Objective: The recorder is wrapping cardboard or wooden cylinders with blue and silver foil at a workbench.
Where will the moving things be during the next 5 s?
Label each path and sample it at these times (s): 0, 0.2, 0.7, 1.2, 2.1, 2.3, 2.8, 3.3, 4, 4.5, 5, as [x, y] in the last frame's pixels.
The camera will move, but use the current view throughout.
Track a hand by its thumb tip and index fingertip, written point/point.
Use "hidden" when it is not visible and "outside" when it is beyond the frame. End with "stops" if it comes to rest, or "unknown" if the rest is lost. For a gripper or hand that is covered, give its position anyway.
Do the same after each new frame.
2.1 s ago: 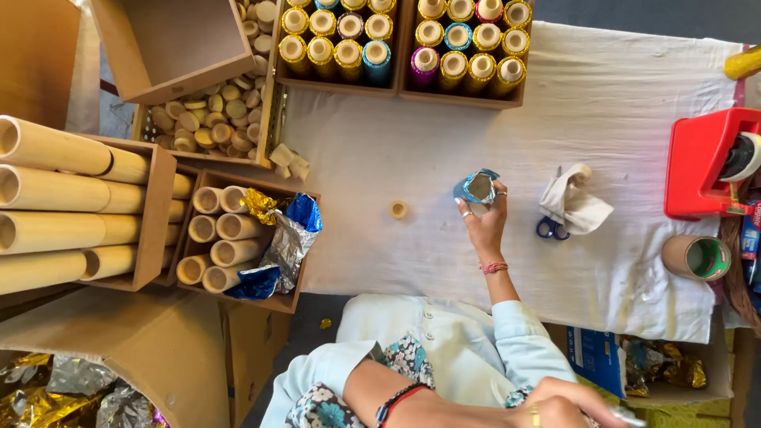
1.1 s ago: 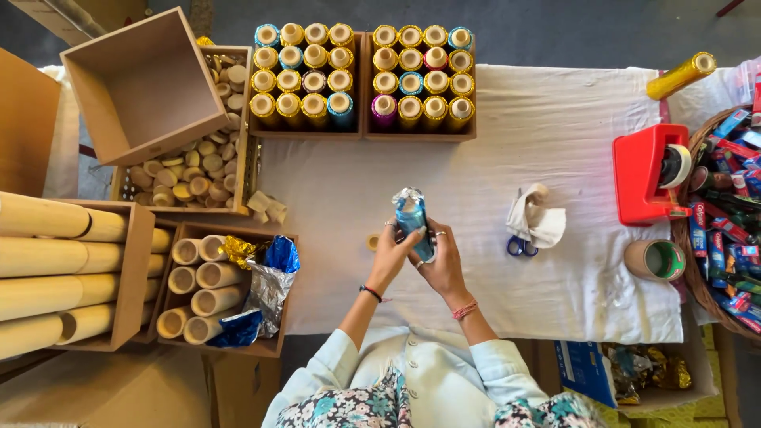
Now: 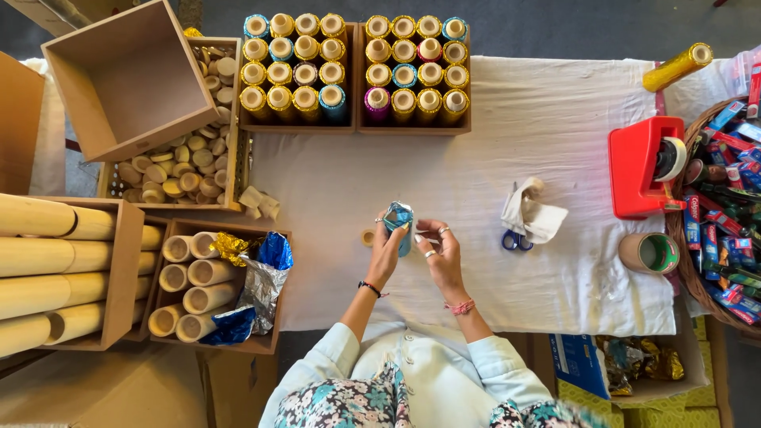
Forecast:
blue foil-wrapped tube: [398, 226] [403, 225] [412, 235] [407, 231] [405, 241] [402, 239] [401, 243] [401, 242] [399, 246] [401, 247] [404, 249]
left hand: [402, 228]/[397, 211] [404, 232]/[404, 215] [413, 243]/[413, 225] [405, 236]/[409, 222] [399, 239]/[413, 219] [409, 242]/[411, 213] [389, 224]/[406, 214] [390, 248]/[398, 223] [398, 246]/[402, 229] [396, 246]/[400, 232] [397, 249]/[402, 242]
right hand: [419, 239]/[417, 225] [415, 236]/[418, 221] [441, 224]/[440, 218] [426, 233]/[422, 228] [413, 238]/[410, 226] [412, 237]/[408, 228] [404, 245]/[407, 233] [406, 245]/[407, 234] [405, 247]/[408, 221] [408, 246]/[402, 234] [409, 247]/[406, 235]

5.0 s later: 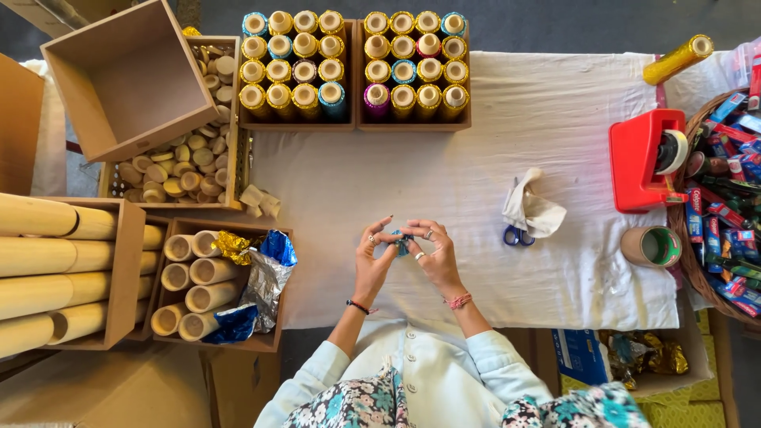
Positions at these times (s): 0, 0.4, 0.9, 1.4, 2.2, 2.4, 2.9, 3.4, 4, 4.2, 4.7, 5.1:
right hand: [407, 243]/[403, 230] [408, 241]/[404, 229] [407, 239]/[400, 228] [404, 241]/[398, 232] [419, 251]/[405, 240] [421, 251]/[406, 243] [410, 253]/[415, 229] [410, 253]/[413, 230] [410, 253]/[416, 232] [410, 254]/[414, 238] stops

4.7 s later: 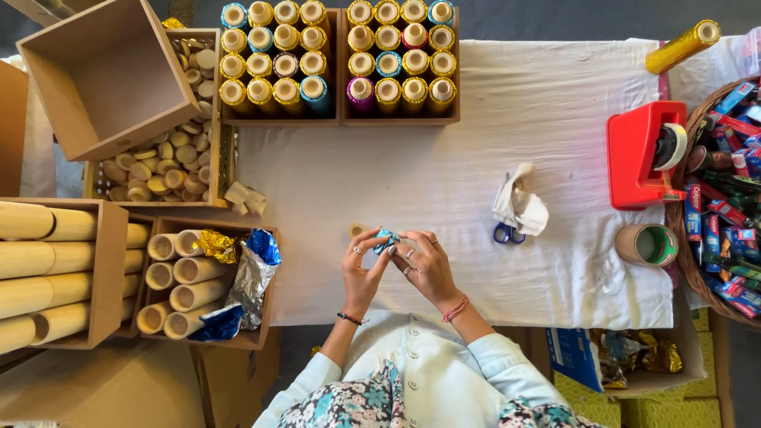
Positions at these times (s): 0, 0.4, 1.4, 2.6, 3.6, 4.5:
left hand: [387, 250]/[384, 238] [383, 247]/[382, 234] [370, 258]/[386, 239] [376, 242]/[381, 229] stops
right hand: [392, 257]/[395, 247] [391, 258]/[392, 244] [391, 256]/[389, 242] [682, 185]/[694, 185] [671, 201]/[687, 200] [413, 238]/[423, 227]

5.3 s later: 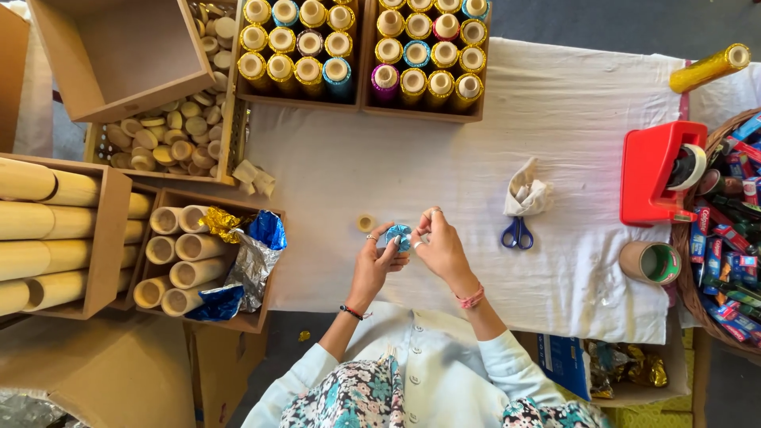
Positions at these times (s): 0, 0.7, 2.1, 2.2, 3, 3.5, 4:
blue foil-wrapped tube: [397, 238] [399, 236] [397, 238] [397, 238] [416, 228] [426, 238] [423, 242]
small round wooden cap: [366, 222] [366, 222] [366, 222] [365, 219] [360, 235] [387, 236] [421, 240]
left hand: [395, 239]/[393, 224] [394, 240]/[394, 224] [367, 235]/[356, 211] [369, 237]/[365, 215] [360, 240]/[357, 229] [393, 246]/[382, 223] [426, 252]/[428, 228]
right hand: [413, 233]/[425, 225] [402, 239]/[412, 233] [411, 234]/[420, 237] [426, 228]/[427, 235] [418, 243]/[429, 218] [418, 250]/[430, 224] [418, 252]/[426, 224]

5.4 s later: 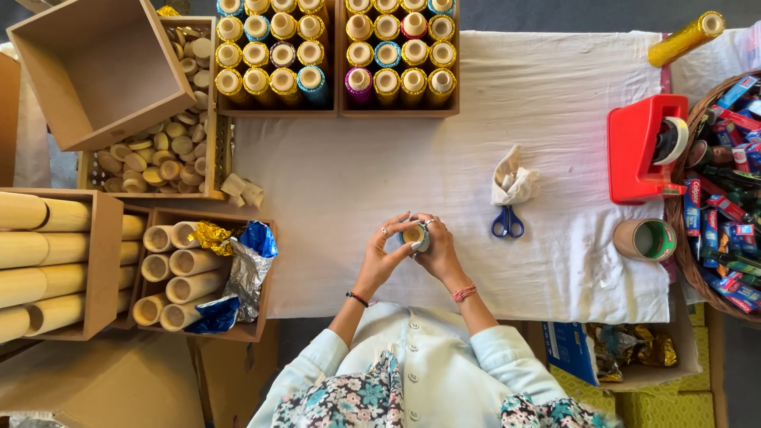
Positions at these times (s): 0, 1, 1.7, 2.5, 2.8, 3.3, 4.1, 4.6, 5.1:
blue foil-wrapped tube: [415, 237] [416, 238] [417, 238] [418, 231] [470, 168] [485, 28] [477, 21] stops
small round wooden cap: [411, 234] [414, 235] [415, 236] [422, 229] [482, 164] [493, 14] [478, 8] stops
left hand: [414, 246]/[414, 227] [407, 243]/[408, 230] [404, 245]/[406, 230] [398, 244]/[370, 210] [398, 242]/[381, 211] [395, 243]/[381, 215] [395, 246]/[381, 218] [396, 240]/[382, 212] [390, 246]/[378, 219]
right hand: [408, 250]/[414, 218] [409, 249]/[413, 221] [409, 248]/[412, 222] [410, 244]/[421, 216] [453, 181]/[475, 162] [466, 46]/[490, 25] [462, 38]/[480, 20] [454, 129]/[472, 108] [442, 231]/[449, 211]

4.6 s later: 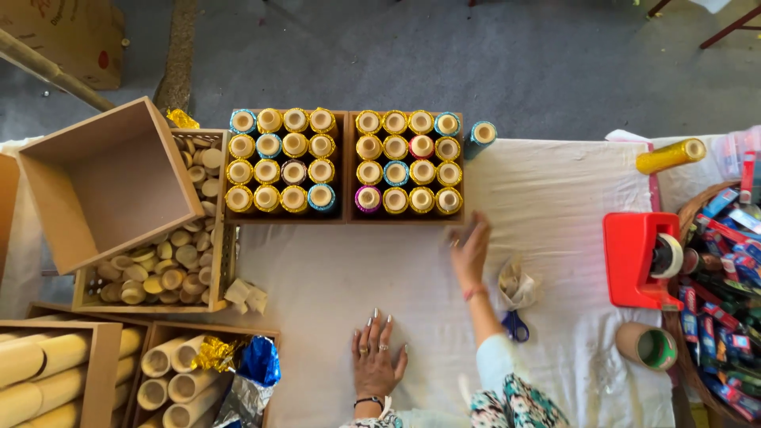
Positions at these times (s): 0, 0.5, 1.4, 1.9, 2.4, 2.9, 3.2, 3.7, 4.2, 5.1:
white wiping cloth: [517, 284] [517, 284] [388, 388] [482, 374] [466, 360] [408, 353] [427, 365] [429, 359] [424, 367] [413, 407]
bare wooden tube: [188, 355] [188, 355] [188, 355] [188, 355] [165, 382] [387, 377] [400, 358] [403, 357] [398, 361] [402, 371]
left hand: [403, 346]/[388, 319] [397, 354]/[384, 326] outside [197, 387]/[166, 367] [179, 391]/[145, 370] [389, 387]/[379, 351] [402, 362]/[397, 332] [410, 362]/[395, 328] [401, 363]/[379, 327] [399, 380]/[377, 338]
right hand: [458, 230]/[475, 212] [451, 339]/[457, 320] [415, 404]/[402, 392] [491, 391]/[492, 376] [477, 370]/[473, 352] [413, 363]/[410, 341] [410, 389]/[421, 364] [409, 392]/[423, 365] [405, 396]/[424, 358] [438, 378]/[407, 368]

